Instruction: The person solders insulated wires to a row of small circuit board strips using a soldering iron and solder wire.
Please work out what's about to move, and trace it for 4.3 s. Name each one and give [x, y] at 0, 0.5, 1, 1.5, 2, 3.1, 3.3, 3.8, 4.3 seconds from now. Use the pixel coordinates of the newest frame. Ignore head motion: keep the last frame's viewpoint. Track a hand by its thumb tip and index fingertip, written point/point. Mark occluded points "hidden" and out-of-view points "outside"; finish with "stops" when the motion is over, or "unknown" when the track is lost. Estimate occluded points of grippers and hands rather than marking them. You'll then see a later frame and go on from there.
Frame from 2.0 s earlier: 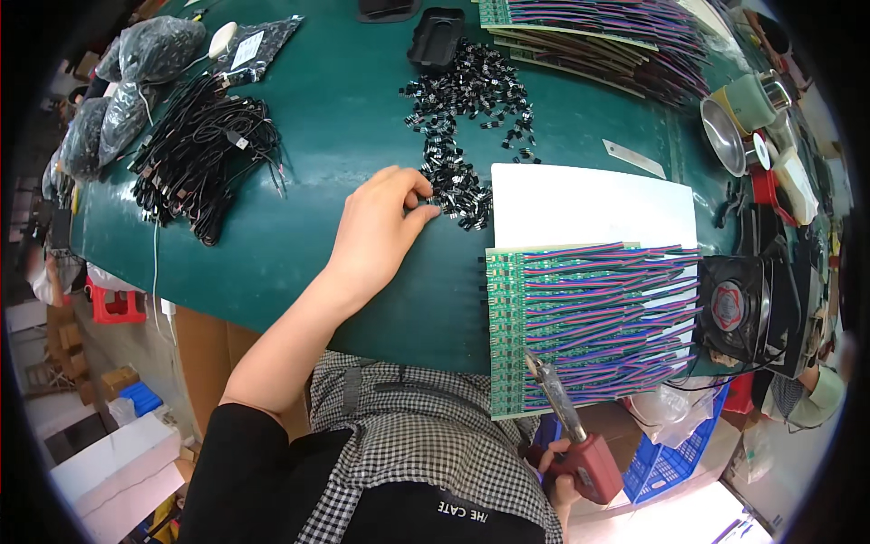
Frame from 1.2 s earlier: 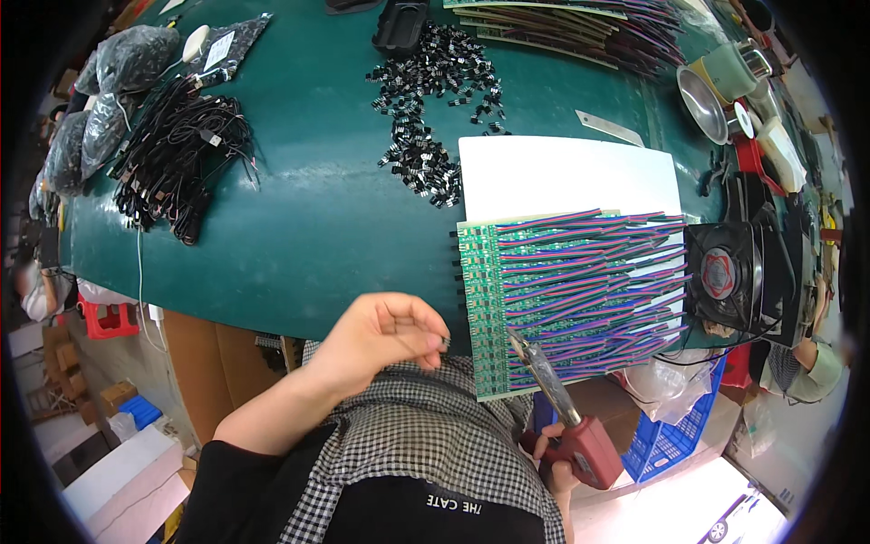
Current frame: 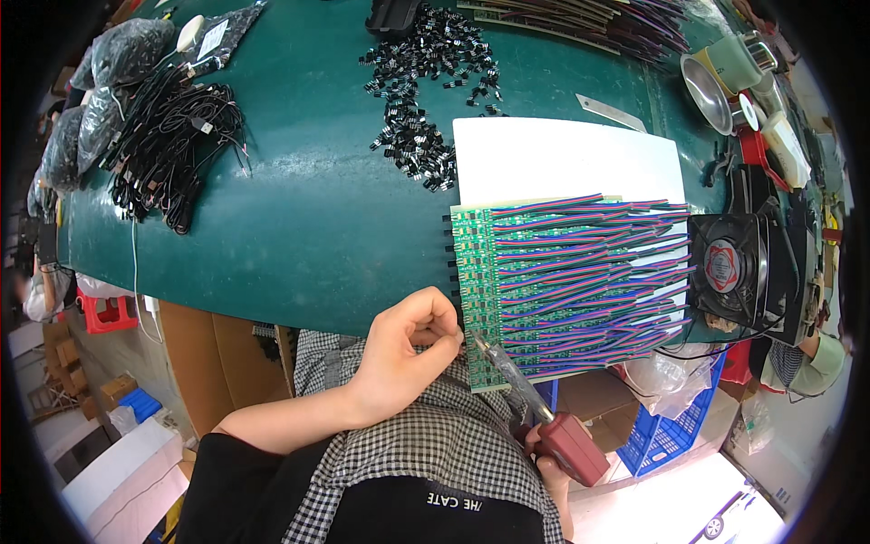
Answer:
red soldering gun: [567, 443] [564, 443] [564, 443] [567, 442] [592, 439] [588, 441] [583, 443] [576, 445] [569, 447]
small black component: hidden hidden hidden hidden hidden [413, 295] [450, 346] [467, 344] [462, 341]
right hand: [525, 468]/[540, 423] [525, 466]/[539, 424] [526, 467]/[539, 424] [521, 461]/[537, 425] [568, 466]/[560, 416] [558, 468]/[553, 419] [554, 470]/[548, 419] [542, 471]/[540, 423] [524, 462]/[536, 431]

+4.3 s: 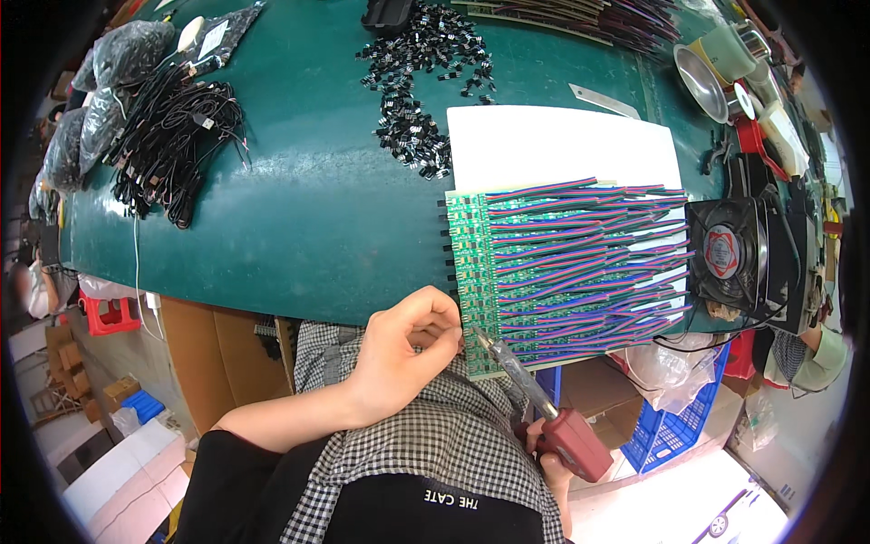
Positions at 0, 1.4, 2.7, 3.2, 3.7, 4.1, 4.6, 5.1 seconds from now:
red soldering gun: [571, 439] [569, 441] [596, 400] [595, 429] [578, 439] [570, 439] stops
small black component: hidden hidden [384, 171] [458, 346] [461, 327] stops
left hand: [457, 332]/[453, 323] [454, 334]/[454, 327] [376, 178]/[380, 174] [451, 348]/[452, 343] [457, 332]/[451, 323] unknown
right hand: [526, 455]/[538, 424] [526, 462]/[542, 421] [579, 435]/[573, 355] [571, 465]/[558, 407] [549, 467]/[543, 415] [526, 461]/[539, 422] stops

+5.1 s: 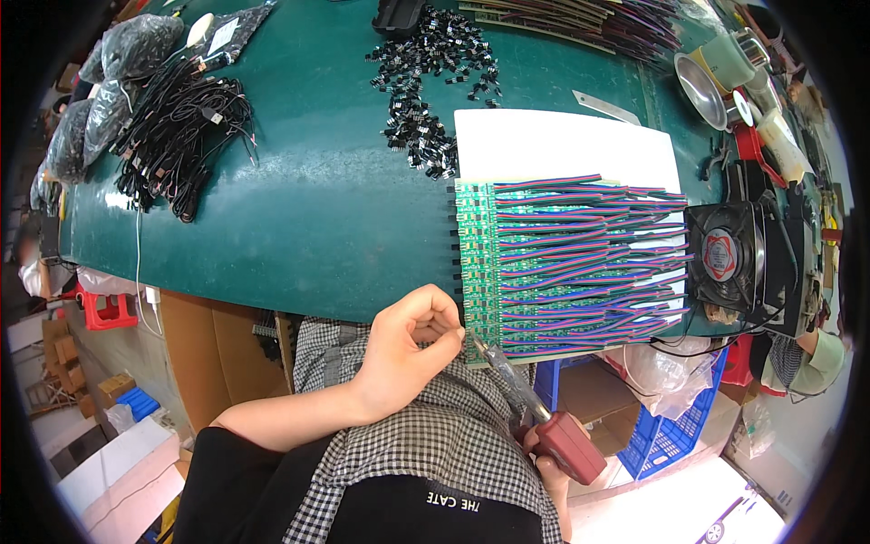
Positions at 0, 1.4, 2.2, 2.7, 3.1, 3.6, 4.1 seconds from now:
red soldering gun: [564, 442] [712, 452] [700, 480] [621, 439] [599, 444] [597, 442] [588, 441]
small black component: hidden hidden [405, 156] [414, 291] [463, 356] [461, 354] [462, 341]
left hand: [460, 333]/[453, 328] [414, 172]/[412, 156] [393, 160]/[402, 147] [407, 294]/[409, 285] [461, 358]/[458, 354] [456, 349]/[463, 346] [457, 347]/[448, 334]
right hand: [524, 469]/[541, 423] [714, 448]/[716, 420] [694, 479]/[700, 446] [599, 468]/[595, 413] [575, 474]/[555, 419] [572, 471]/[548, 419] [567, 467]/[550, 420]

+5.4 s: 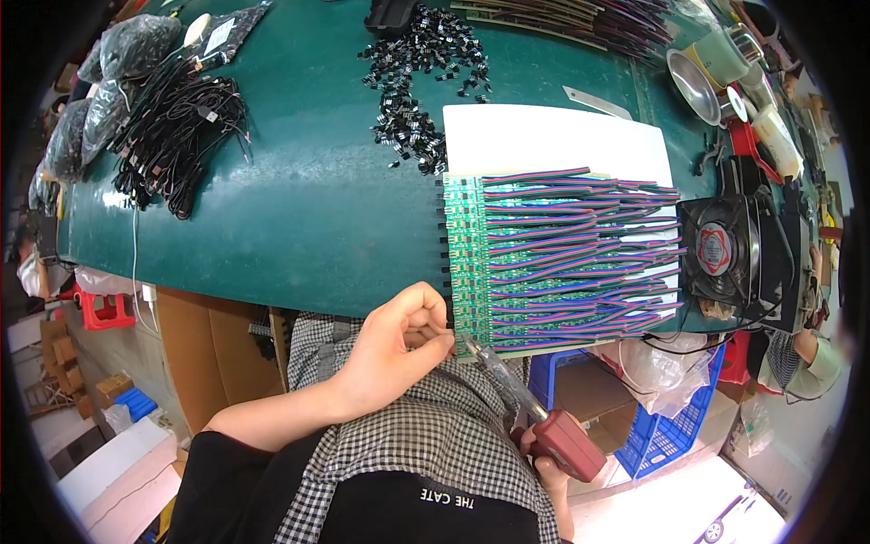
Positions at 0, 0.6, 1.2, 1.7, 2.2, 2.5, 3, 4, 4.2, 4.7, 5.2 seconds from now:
red soldering gun: [564, 441] [562, 440] [559, 443] [560, 443] [581, 443] [586, 437] [587, 440] [581, 442] [577, 444] [565, 444] [561, 443]
small black component: hidden hidden hidden hidden hidden hidden [389, 182] [451, 363] [451, 352] stops
left hand: [450, 337]/[439, 326] [449, 338]/[439, 328] [450, 338]/[439, 328] [450, 337]/[439, 330] [451, 337]/[440, 329] [396, 214]/[383, 189] [380, 185]/[388, 180] [440, 363]/[446, 359] [449, 355]/[438, 346] [449, 347]/[433, 337] [449, 345]/[433, 336]
right hand: [527, 468]/[542, 419] [521, 468]/[538, 421] [519, 467]/[538, 420] [520, 468]/[541, 420] [543, 457]/[539, 434] [563, 465]/[550, 419] [562, 471]/[554, 418] [557, 471]/[548, 423] [552, 472]/[540, 426] [529, 472]/[542, 424] [523, 471]/[543, 420]

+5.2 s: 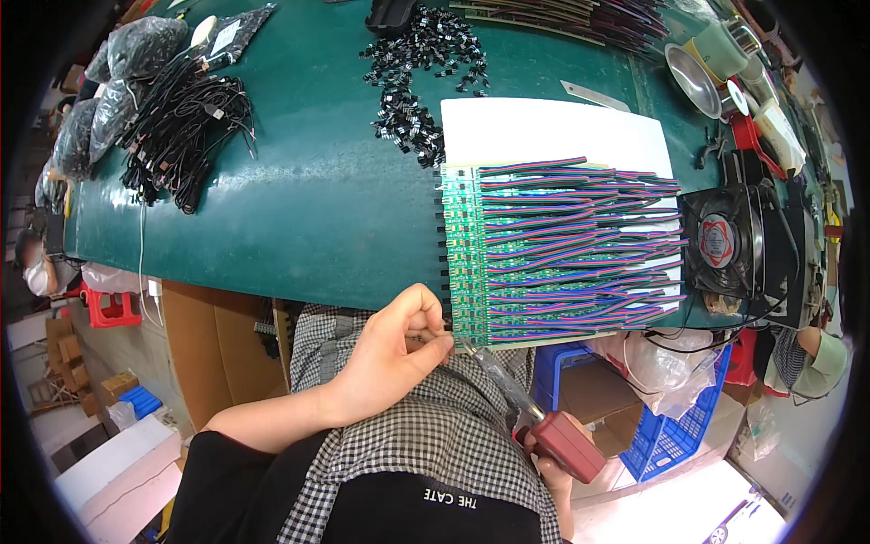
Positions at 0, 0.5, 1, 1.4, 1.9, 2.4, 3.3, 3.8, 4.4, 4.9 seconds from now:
red soldering gun: [563, 441] [562, 444] [562, 444] [583, 442] [607, 430] [616, 426] [629, 417] [631, 424] [634, 398] [634, 392]
coiled black USB cable: hidden hidden hidden hidden hidden hidden hidden hidden [332, 202] [313, 163]
coiled black USB cable: hidden hidden hidden hidden hidden hidden hidden [271, 112] [299, 147] [305, 153]
left hand: [448, 337]/[432, 327] [449, 338]/[434, 330] [449, 337]/[433, 331] [448, 336]/[432, 330] [418, 203]/[409, 190] [401, 162]/[402, 151] [254, 134]/[266, 118] [270, 157]/[275, 147] [343, 212]/[343, 196] [356, 157]/[360, 144]
right hand: [523, 468]/[545, 417] [523, 471]/[543, 421] [519, 472]/[548, 416] [538, 470]/[549, 420] [584, 459]/[569, 413] [593, 458]/[587, 406] [597, 452]/[600, 386] [602, 453]/[606, 394] [606, 432]/[606, 369] [606, 428]/[609, 362]

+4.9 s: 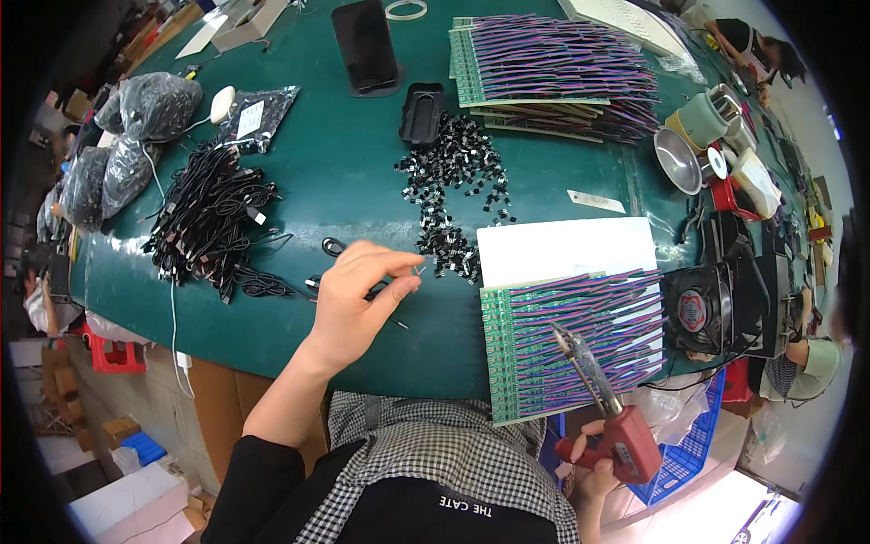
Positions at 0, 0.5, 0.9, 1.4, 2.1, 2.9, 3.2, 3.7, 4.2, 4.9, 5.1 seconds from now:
red soldering gun: [627, 438] [610, 413] [602, 407] [593, 402] [602, 408] [594, 414] [589, 414] [597, 414] [613, 407] stops
coiled black USB cable: [377, 287] [381, 290] [392, 288] [398, 277] [400, 270] [417, 247] [422, 245] [424, 245] [406, 293] [400, 290] [398, 289]
coiled black USB cable: [336, 249] [336, 249] [336, 249] [336, 249] [336, 249] [336, 249] [336, 249] [336, 249] [336, 249] [401, 288] [452, 324]
left hand: [414, 283]/[416, 273] [470, 299]/[469, 291] [481, 299]/[480, 294] [481, 300]/[480, 291] [481, 297]/[479, 290] [484, 303]/[484, 296] [485, 303]/[487, 296] [485, 301]/[486, 294] [470, 318]/[485, 301] [447, 286]/[447, 282] [479, 317]/[479, 311]
right hand: [607, 466]/[607, 416] [574, 442]/[579, 397] [560, 436]/[584, 385] [570, 419]/[566, 389] [574, 429]/[572, 388] [553, 439]/[573, 388] [560, 437]/[560, 397] [558, 437]/[571, 391] [591, 434]/[592, 391] [586, 436]/[590, 394] [575, 438]/[584, 396]

